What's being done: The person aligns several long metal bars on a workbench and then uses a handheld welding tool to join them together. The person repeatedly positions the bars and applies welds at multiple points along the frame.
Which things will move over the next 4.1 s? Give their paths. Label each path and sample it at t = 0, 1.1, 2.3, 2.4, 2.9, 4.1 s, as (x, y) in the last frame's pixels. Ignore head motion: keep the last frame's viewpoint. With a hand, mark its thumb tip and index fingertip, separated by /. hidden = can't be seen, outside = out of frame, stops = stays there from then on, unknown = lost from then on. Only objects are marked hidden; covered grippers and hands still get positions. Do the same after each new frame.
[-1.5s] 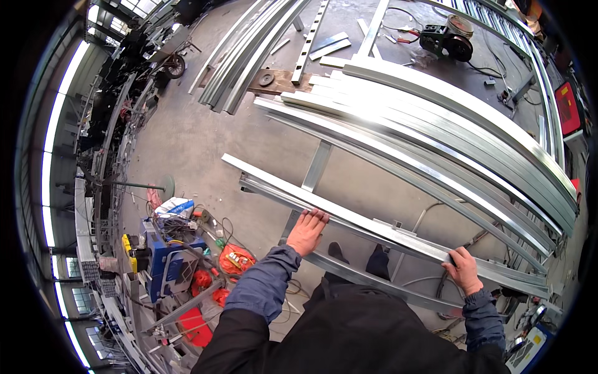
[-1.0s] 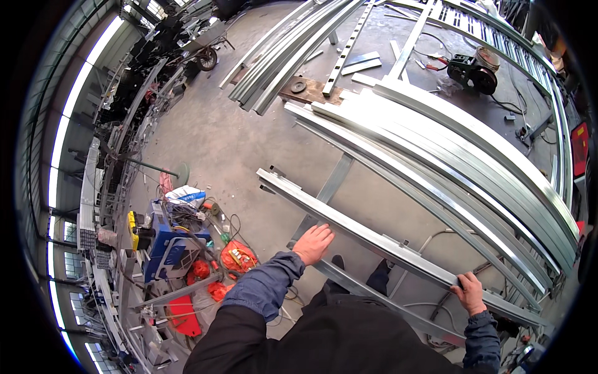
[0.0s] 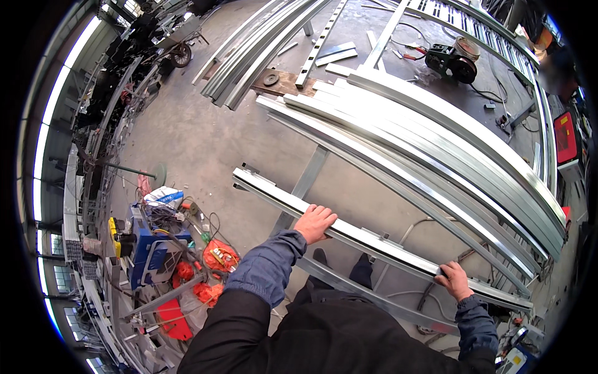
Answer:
long galvanized steel channel: (383, 248) (381, 246) (353, 236) (354, 234) (352, 234) (436, 288)
left hand: (327, 236)/(335, 218) (326, 236)/(336, 215) (305, 218)/(312, 202) (305, 217)/(313, 204) (304, 222)/(309, 217) (282, 229)/(287, 222)
right hand: (437, 279)/(441, 269) (426, 273)/(434, 266) (408, 254)/(413, 260) (407, 254)/(411, 258) (400, 254)/(409, 252) (444, 284)/(454, 302)

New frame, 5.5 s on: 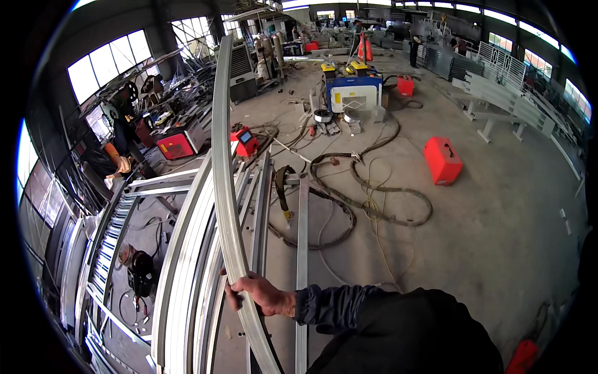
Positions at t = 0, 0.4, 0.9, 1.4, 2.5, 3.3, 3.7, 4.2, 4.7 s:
long galvanized steel channel: (237, 266) (268, 281) (289, 270) (308, 301) (290, 347) (297, 334) (297, 328) (286, 329) (295, 319)
right hand: (234, 286)/(219, 275) (270, 308)/(251, 294) (297, 295)/(276, 278) (301, 267)/(286, 256) (259, 275)/(257, 276) (267, 268)/(250, 257) (273, 265)/(253, 247) (268, 227)/(253, 218) (295, 212)/(287, 208)

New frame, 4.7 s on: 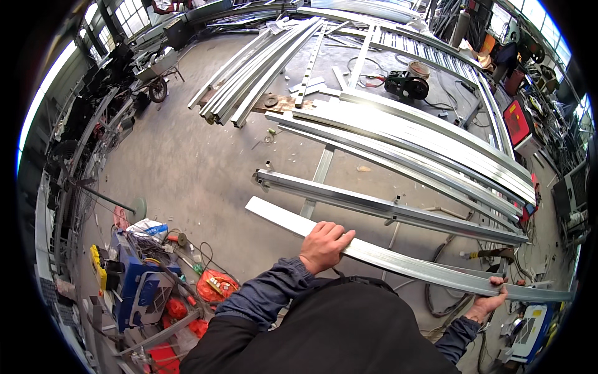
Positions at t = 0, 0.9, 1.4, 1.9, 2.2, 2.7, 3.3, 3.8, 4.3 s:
long galvanized steel channel: (430, 272) (468, 251) (434, 194) (408, 214) (405, 217) (426, 222) (430, 222) (427, 223) (411, 223)
left hand: (342, 243)/(354, 231) (363, 227)/(374, 207) (354, 182)/(349, 167) (331, 196)/(329, 186) (329, 201)/(327, 191) (316, 204)/(318, 192) (316, 198)/(310, 193) (314, 204)/(315, 195) (318, 207)/(321, 197)
right hand: (505, 283)/(508, 275) (542, 264)/(543, 247) (538, 218)/(530, 209) (475, 226)/(474, 229) (466, 225)/(465, 227) (452, 224)/(449, 225) (447, 219)/(442, 228) (444, 227)/(444, 239) (445, 230)/(443, 231)

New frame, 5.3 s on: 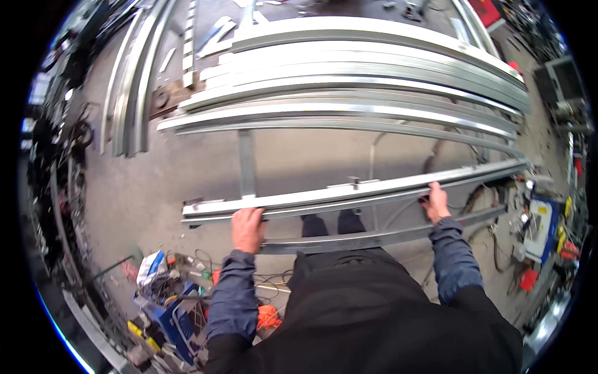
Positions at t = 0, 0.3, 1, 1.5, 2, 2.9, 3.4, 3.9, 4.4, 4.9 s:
long galvanized steel channel: (369, 196) (366, 195) (353, 196) (354, 196) (342, 193) (362, 194) (360, 196) stops
long galvanized steel bar: (353, 81) (353, 81) (353, 81) (353, 81) (353, 81) (353, 81) (353, 81) (383, 88) (381, 94) (342, 82)
left hand: (265, 223)/(263, 210) (294, 222)/(287, 190) (287, 212)/(285, 196) (286, 212)/(286, 198) (287, 202)/(286, 196) (287, 208)/(284, 199) (288, 213)/(284, 198) stops
right hand: (431, 180)/(426, 186) (440, 182)/(452, 187) (401, 200)/(395, 181) (400, 200)/(395, 182) (400, 197)/(396, 179) (394, 197)/(391, 180) (399, 120)/(402, 105) (386, 86)/(389, 73) (387, 93)/(387, 85) (379, 84)/(376, 56)

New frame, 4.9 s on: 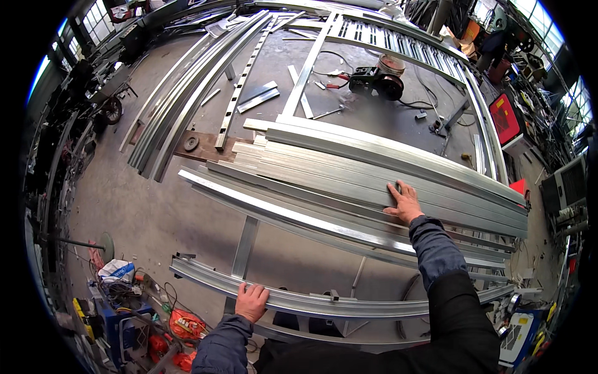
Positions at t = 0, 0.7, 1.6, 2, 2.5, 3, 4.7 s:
long galvanized steel channel: (334, 308) (335, 308) (323, 308) (320, 306) (318, 311) (355, 305) (399, 305)
long galvanized steel strip: (397, 199) (384, 195) (379, 248) (332, 281) (322, 277) (366, 268) (426, 301)
right hand: (385, 211)/(390, 184) (389, 206)/(389, 193) (388, 256)/(393, 247) (330, 287)/(333, 280) (315, 281)/(318, 277) (358, 278)/(354, 267) (405, 302)/(401, 299)

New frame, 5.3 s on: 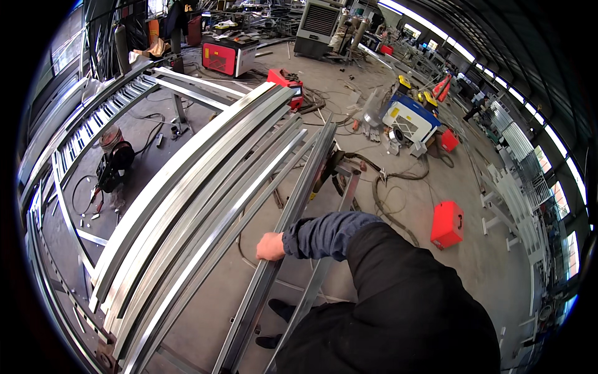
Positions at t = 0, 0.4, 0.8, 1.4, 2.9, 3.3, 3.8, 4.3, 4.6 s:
long galvanized steel channel: (271, 265) (271, 266) (273, 267) (271, 269) (270, 274) (270, 276) (270, 278) (270, 277) (275, 276)
long galvanized steel strip: (275, 239) (274, 239) (275, 239) (273, 241) (273, 244) (273, 248) stops

